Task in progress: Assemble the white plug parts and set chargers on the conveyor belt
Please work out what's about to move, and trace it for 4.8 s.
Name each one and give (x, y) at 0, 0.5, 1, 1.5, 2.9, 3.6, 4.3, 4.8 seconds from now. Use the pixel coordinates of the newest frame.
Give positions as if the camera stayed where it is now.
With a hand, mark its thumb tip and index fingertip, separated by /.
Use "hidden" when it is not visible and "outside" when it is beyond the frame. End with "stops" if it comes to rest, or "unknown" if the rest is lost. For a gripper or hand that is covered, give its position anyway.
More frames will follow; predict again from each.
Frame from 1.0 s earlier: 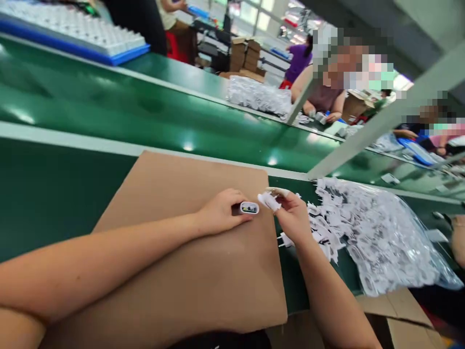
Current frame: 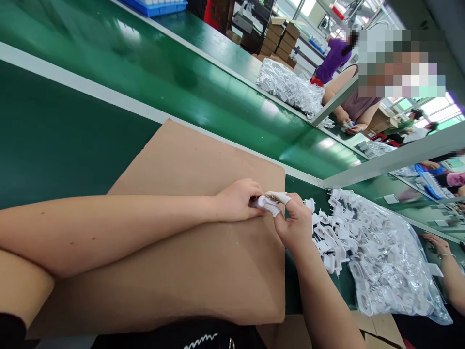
white charger housing: (256, 202) (422, 297) (366, 190) (360, 141) stops
white two-pin plug cap: (264, 202) (438, 303) (344, 172) (318, 119) (318, 119) (318, 119) hidden hidden
white two-pin plug cap: hidden hidden hidden (303, 200) (258, 217) (259, 218) (258, 217) (266, 215)
left hand: (268, 212)/(262, 209) (270, 217)/(263, 209) (272, 155)/(262, 147) (266, 140)/(250, 110) (279, 194)/(270, 188) stops
right hand: (279, 207)/(267, 196) (271, 211)/(263, 198) (305, 211)/(306, 199) (306, 205)/(301, 196) (258, 220)/(255, 212) (260, 222)/(256, 213) (261, 220)/(255, 210) (269, 219)/(270, 221)

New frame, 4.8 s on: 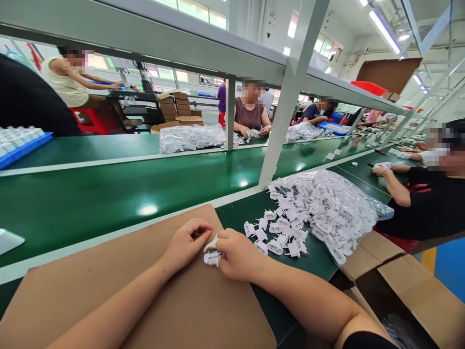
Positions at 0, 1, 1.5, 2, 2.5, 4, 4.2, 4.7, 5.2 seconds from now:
white charger housing: (295, 165) (295, 165) (295, 165) (248, 175) (228, 200) (125, 295) (154, 286) (196, 214) (163, 197)
white two-pin plug cap: (212, 258) (224, 268) (235, 270) (224, 270) (234, 255) (103, 304) (149, 287) (197, 208) (164, 191)
left hand: (211, 231)/(211, 231) (213, 233)/(210, 232) (228, 196)/(224, 193) (250, 178)/(244, 170) (212, 206)/(216, 194) (201, 265)/(198, 263) (204, 266)/(199, 265) (198, 214)/(190, 208) (177, 192)/(149, 181)
right hand: (219, 257)/(218, 260) (208, 270)/(207, 268) (210, 281)/(208, 279) (215, 288)/(210, 286) (219, 260)/(211, 260) (211, 253)/(199, 264) (208, 253)/(200, 263) (239, 226)/(239, 208) (239, 228)/(244, 216)

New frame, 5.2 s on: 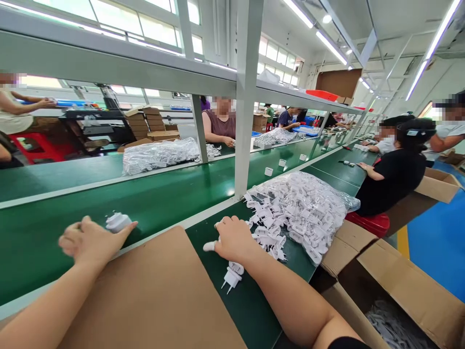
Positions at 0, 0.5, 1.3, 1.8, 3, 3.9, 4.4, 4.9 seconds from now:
white charger housing: (268, 172) (268, 172) (268, 172) (268, 172) (268, 172) (207, 197) (186, 271) (192, 270)
white two-pin plug cap: hidden (205, 236) (191, 249) (193, 269) (189, 277) (189, 267) (184, 250) (155, 286)
left hand: (138, 217)/(101, 210) (189, 256)/(191, 252) (184, 260)/(190, 247) (173, 250)/(176, 242) (176, 252)/(179, 245) (211, 201)/(209, 196) (174, 285)/(176, 271) (168, 289)/(170, 285)
right hand: (212, 245)/(217, 231) (206, 246)/(200, 231) (195, 252)/(188, 240) (203, 269)/(192, 269) (200, 274)/(191, 276) (195, 266)/(185, 267) (177, 253)/(176, 248) (182, 271)/(151, 279)

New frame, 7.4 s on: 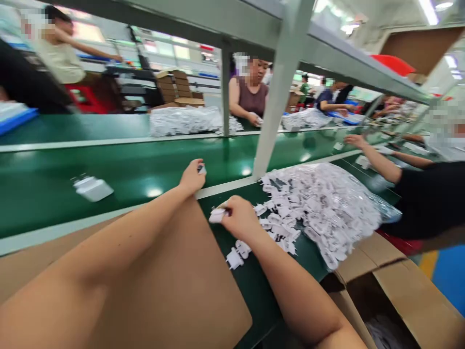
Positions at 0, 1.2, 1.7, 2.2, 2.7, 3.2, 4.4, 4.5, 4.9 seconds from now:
white charger housing: hidden (147, 266) (159, 257) (153, 213) (18, 214) stops
white two-pin plug cap: (217, 215) (153, 260) (170, 247) (150, 206) outside stops
white charger housing: (183, 181) (183, 181) (183, 181) (183, 181) (183, 181) (171, 191) (98, 295) (98, 294) (110, 296)
white two-pin plug cap: hidden hidden hidden hidden (215, 212) (204, 210) (163, 259) (163, 259) (178, 253)
right hand: (212, 225)/(206, 221) (175, 247)/(169, 253) (184, 251)/(179, 255) (223, 214)/(225, 201) (223, 218)/(208, 209) (196, 213)/(199, 205) (176, 251)/(163, 253) (177, 252)/(164, 254) (181, 254)/(171, 246)

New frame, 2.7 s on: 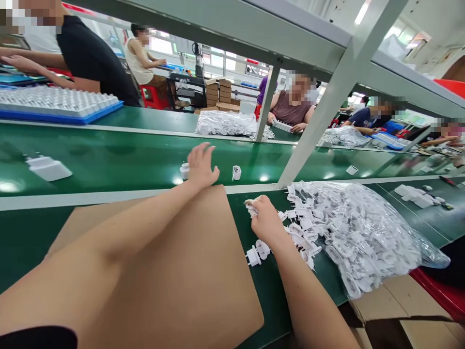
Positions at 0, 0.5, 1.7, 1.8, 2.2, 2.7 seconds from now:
white charger housing: (236, 173) (228, 180) (173, 240) (172, 240) (182, 245) (137, 167)
white two-pin plug cap: (251, 208) (245, 203) (208, 233) (208, 233) (219, 232) (164, 160)
left hand: (216, 170)/(212, 148) (232, 186)/(232, 181) (215, 241)/(214, 239) (215, 241)/(214, 239) (222, 244)/(218, 238) (175, 171)/(171, 171)
right hand: (257, 215)/(246, 204) (240, 204)/(242, 198) (219, 230)/(210, 228) (219, 231)/(210, 229) (221, 234)/(215, 224) (232, 213)/(239, 193)

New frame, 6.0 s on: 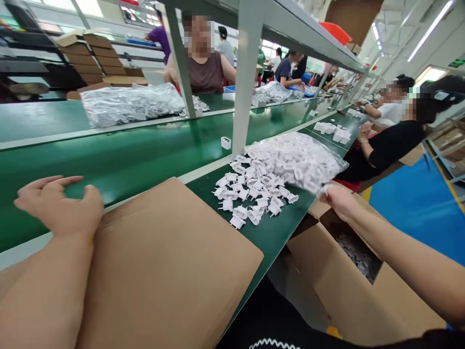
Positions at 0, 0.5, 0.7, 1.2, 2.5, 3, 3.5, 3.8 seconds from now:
white charger housing: (226, 142) (226, 142) (226, 142) (226, 142) (174, 175) (200, 222) (205, 224) (201, 224)
white two-pin plug cap: hidden hidden hidden (237, 161) (203, 186) (177, 229) (176, 234) (176, 233)
left hand: (101, 186)/(87, 174) (101, 182)/(91, 178) (106, 180)/(98, 177) (154, 198)/(150, 183) (179, 180)/(173, 163) (192, 237)/(187, 228) (189, 236)/(188, 233) (188, 236)/(188, 230)
right hand: (320, 188)/(322, 190) (296, 174)/(291, 170) (252, 165)/(246, 162) (239, 156)/(239, 153) (198, 185)/(201, 176) (190, 220)/(172, 220) (188, 226)/(172, 230) (186, 226)/(168, 216)

